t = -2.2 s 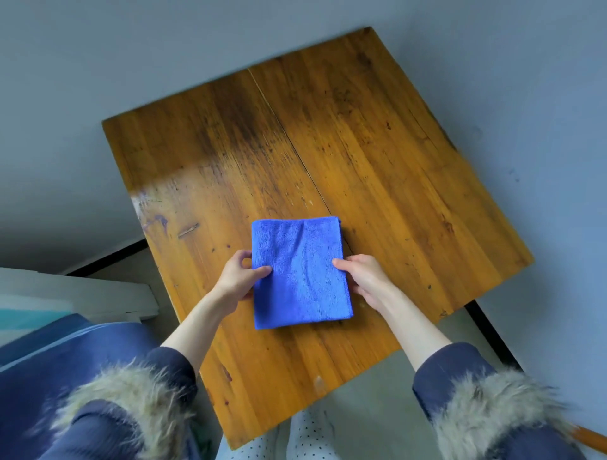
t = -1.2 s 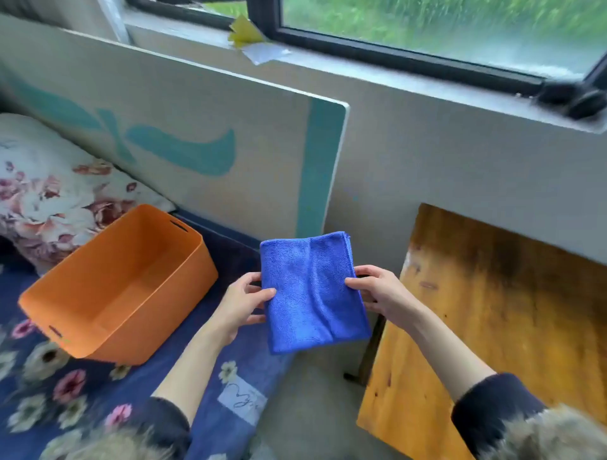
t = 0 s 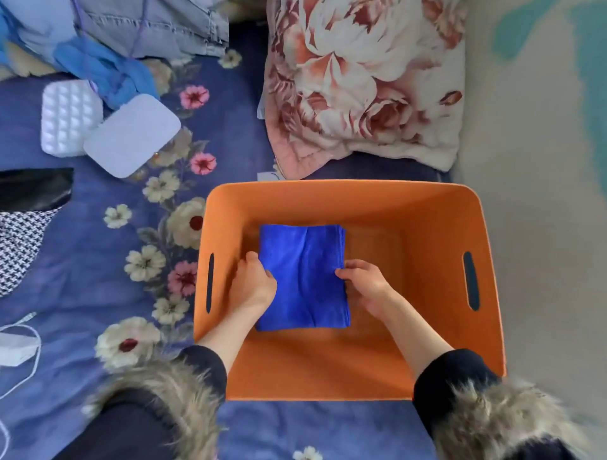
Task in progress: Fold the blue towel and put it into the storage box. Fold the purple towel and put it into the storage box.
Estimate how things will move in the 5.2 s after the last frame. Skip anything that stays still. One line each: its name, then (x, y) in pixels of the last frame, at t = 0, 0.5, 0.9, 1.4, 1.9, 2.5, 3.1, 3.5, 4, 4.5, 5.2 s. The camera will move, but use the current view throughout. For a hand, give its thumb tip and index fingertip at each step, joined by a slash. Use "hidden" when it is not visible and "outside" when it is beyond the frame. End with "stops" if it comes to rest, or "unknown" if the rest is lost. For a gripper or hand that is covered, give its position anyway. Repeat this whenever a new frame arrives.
folded blue towel: (304, 277) (296, 265) (285, 264) (285, 264) (285, 264) (285, 264) hidden hidden hidden hidden hidden
left hand: (261, 270)/(256, 263) (256, 271)/(252, 240) (281, 297)/(277, 250) (288, 286)/(282, 252) (342, 407)/(354, 336) unknown
right hand: (334, 273)/(333, 268) (325, 265)/(325, 260) (312, 298)/(309, 252) (319, 285)/(325, 247) (433, 424)/(486, 362) unknown

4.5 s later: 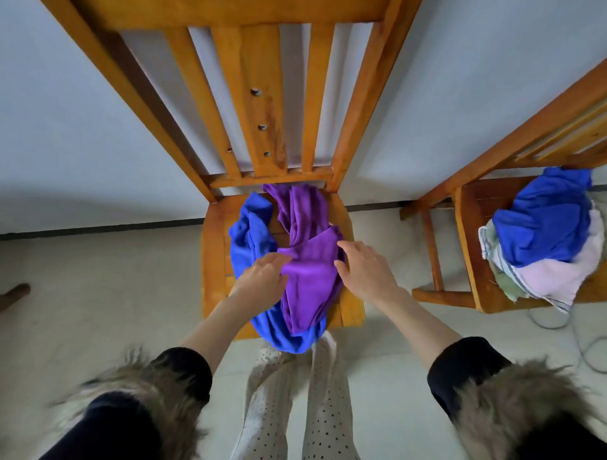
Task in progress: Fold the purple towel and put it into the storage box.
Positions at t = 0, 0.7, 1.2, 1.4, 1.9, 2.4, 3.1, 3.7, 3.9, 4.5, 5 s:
purple towel: (308, 261) (312, 253) (276, 247) (267, 246) (271, 241) (271, 241) (280, 220) (243, 187) (242, 185) outside hidden
left hand: (284, 273)/(289, 251) (302, 254)/(299, 254) (210, 230)/(213, 238) (203, 249)/(206, 252) (218, 241)/(212, 221) (251, 309)/(263, 288) (269, 242)/(269, 242) outside unknown
right hand: (335, 257)/(338, 238) (334, 246)/(334, 246) (324, 233)/(326, 232) (314, 227)/(314, 229) (303, 238)/(305, 229) (286, 294)/(279, 276) (271, 259)/(280, 249) (275, 90)/(267, 81) outside unknown

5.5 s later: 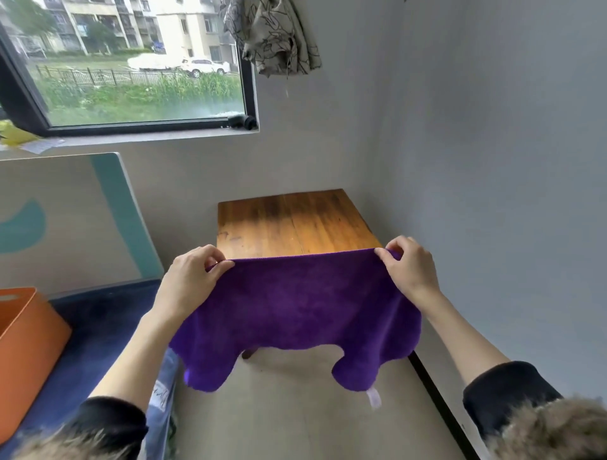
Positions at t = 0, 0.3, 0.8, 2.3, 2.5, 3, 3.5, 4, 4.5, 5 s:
purple towel: (298, 305) (299, 270) (307, 249) (295, 275) (295, 275) (293, 269) (288, 265) stops
left hand: (230, 261)/(224, 266) (236, 231)/(238, 234) (256, 219)/(256, 222) (240, 263)/(238, 255) (235, 259)/(234, 253) (235, 235)/(231, 237) (226, 234)/(219, 236) (234, 245)/(232, 241) (236, 256)/(237, 248) (241, 262)/(243, 254)
right hand: (377, 249)/(385, 257) (363, 212)/(372, 219) (347, 204)/(355, 208) (292, 255)/(297, 243) (290, 252)/(296, 240) (255, 254)/(262, 244) (255, 252)/(262, 245) (256, 242)/(263, 237) (250, 255)/(255, 246) (255, 259)/(258, 250)

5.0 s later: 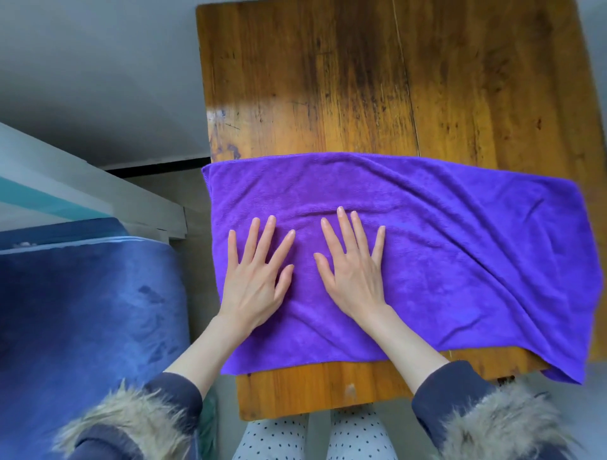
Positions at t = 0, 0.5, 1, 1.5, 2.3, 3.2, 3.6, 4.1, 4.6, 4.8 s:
purple towel: (400, 264) (400, 264) (400, 264) (434, 230) (474, 265) (515, 260) (545, 272) (601, 290) (404, 289) (389, 271)
left hand: (288, 264)/(288, 231) (425, 264)/(438, 232) (474, 231)/(475, 208) (562, 251)/(587, 234) outside outside outside outside (386, 114)/(421, 114) (315, 139)/(340, 142)
right hand: (319, 255)/(326, 222) (508, 257)/(530, 234) (551, 228)/(549, 210) (593, 288)/(606, 290) outside outside outside outside (526, 382)/(521, 384) (429, 403)/(421, 407)

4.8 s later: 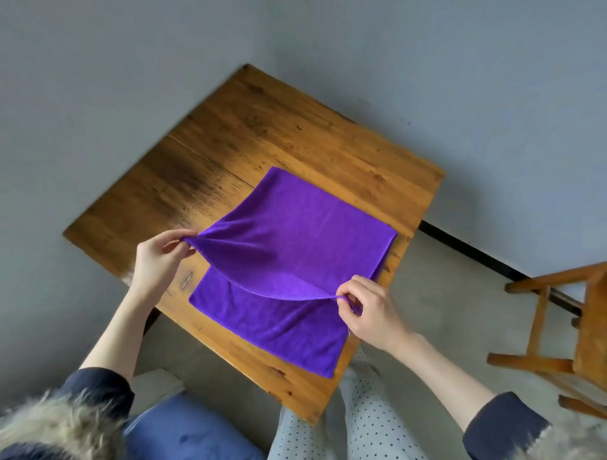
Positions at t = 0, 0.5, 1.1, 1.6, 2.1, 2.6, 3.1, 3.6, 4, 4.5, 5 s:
purple towel: (289, 261) (299, 265) (306, 256) (312, 257) (317, 249) (340, 204) (295, 196) (325, 147) (318, 152) (328, 115) (321, 139)
left hand: (188, 242)/(198, 233) (200, 311)/(216, 299) (243, 333)/(249, 330) (247, 356)/(247, 343) (245, 308)/(247, 305) (210, 146)/(219, 149) (61, 29)/(90, 26) (29, 22)/(40, 8) outside outside outside
right hand: (342, 293)/(343, 299) (303, 367)/(309, 354) (370, 310)/(369, 306) (397, 320)/(380, 317) (407, 305)/(388, 298) (431, 205)/(424, 195) (428, 142)/(427, 140) (464, 78)/(452, 72) (482, 9)/outside outside outside

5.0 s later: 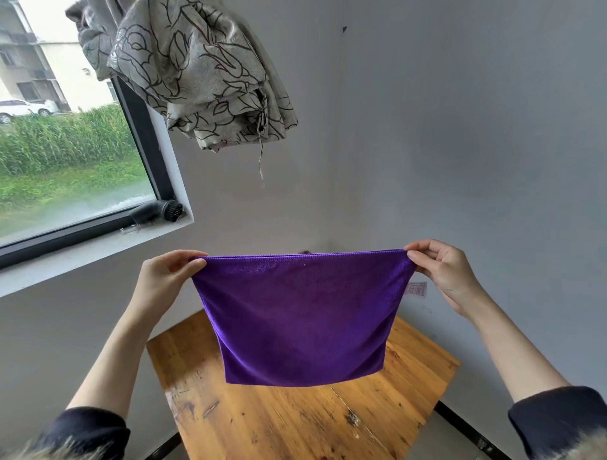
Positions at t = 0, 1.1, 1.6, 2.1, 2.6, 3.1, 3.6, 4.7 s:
purple towel: (305, 318) (300, 274) (313, 394) (320, 415) (317, 405) stops
left hand: (203, 261)/(209, 255) (222, 252)/(225, 251) (240, 428)/(242, 431) (247, 412)/(249, 417) (254, 368)/(255, 372) (258, 370)/(255, 358) (299, 395)/(296, 376) (244, 429)/(228, 445)
right hand: (407, 254)/(403, 251) (392, 240)/(375, 237) (402, 405)/(389, 405) (403, 402)/(390, 398) (381, 366)/(372, 357) (369, 358)/(369, 350) (340, 391)/(343, 371) (282, 444)/(285, 415)

